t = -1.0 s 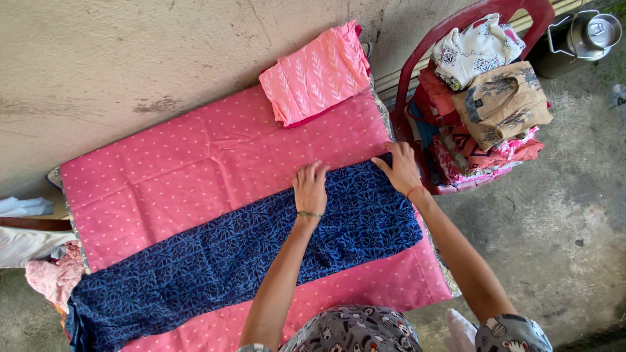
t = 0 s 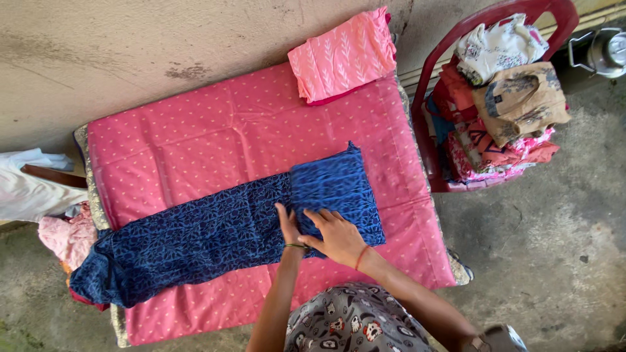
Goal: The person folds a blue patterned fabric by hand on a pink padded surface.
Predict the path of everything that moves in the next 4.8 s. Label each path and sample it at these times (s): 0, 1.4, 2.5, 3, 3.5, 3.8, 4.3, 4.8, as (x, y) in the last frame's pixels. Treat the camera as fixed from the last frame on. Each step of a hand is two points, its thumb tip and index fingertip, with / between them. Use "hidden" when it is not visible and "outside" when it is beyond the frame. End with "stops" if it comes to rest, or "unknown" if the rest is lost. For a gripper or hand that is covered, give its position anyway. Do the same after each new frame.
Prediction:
blue patterned fabric: (235, 227) (254, 200) (275, 212) (273, 211) (272, 209) (270, 209) (277, 212) (283, 208)
left hand: (280, 207)/(308, 199) (316, 226)/(288, 203) (319, 181)/(314, 171) (330, 167)/(312, 150) (314, 155)/(307, 159) (316, 154)/(306, 152) (326, 232)/(305, 212) (220, 255)/(201, 248)
right hand: (309, 229)/(316, 207) (357, 183)/(366, 153) (342, 164)/(348, 136) (350, 160)/(354, 159) (364, 151)/(369, 145) (348, 242)/(341, 220) (346, 248)/(346, 234) (315, 246)/(319, 242)

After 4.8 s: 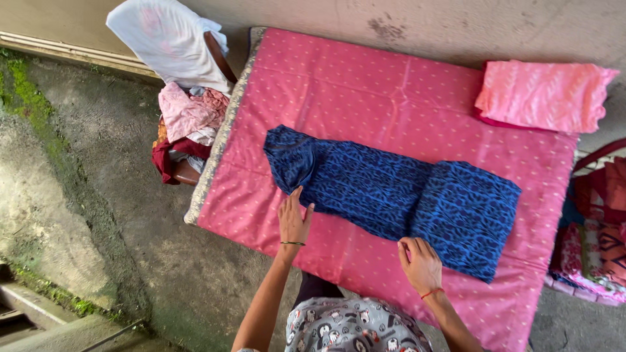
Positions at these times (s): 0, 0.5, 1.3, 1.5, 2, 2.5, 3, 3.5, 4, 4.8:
blue patterned fabric: (391, 196) (383, 195) (385, 194) (376, 187) (397, 198) (366, 192) (368, 191) (380, 194) (354, 197) (377, 193)
left hand: (309, 203)/(297, 188) (323, 210)/(322, 179) (364, 210)/(354, 179) (387, 219)/(390, 199) (427, 234)/(432, 224) (358, 215)/(374, 213) (371, 213)/(370, 196) (365, 208)/(387, 208) (326, 228)/(340, 228) (386, 225)/(391, 228)
right hand: (400, 245)/(403, 244) (326, 213)/(333, 196) (355, 190)/(359, 173) (428, 206)/(440, 197) (485, 233)/(506, 226) (386, 193)/(405, 173) (409, 214)/(433, 212) (385, 200)/(393, 181) (340, 199)/(350, 179) (404, 214)/(421, 213)

